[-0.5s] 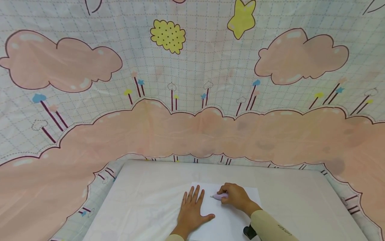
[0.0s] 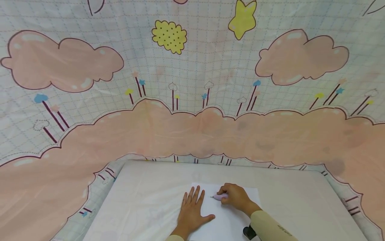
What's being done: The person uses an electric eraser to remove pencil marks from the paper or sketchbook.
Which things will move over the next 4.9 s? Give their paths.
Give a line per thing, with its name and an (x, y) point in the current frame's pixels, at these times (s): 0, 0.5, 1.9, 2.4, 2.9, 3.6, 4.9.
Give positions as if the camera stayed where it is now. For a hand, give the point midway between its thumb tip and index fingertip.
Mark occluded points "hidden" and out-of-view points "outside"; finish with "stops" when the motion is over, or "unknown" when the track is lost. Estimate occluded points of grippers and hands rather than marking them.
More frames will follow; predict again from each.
lilac electric eraser: (221, 197) (218, 196) (222, 198) (218, 195) (234, 190) (269, 203) (276, 209)
right hand: (216, 198) (214, 197) (217, 198) (213, 197) (227, 190) (264, 204) (271, 210)

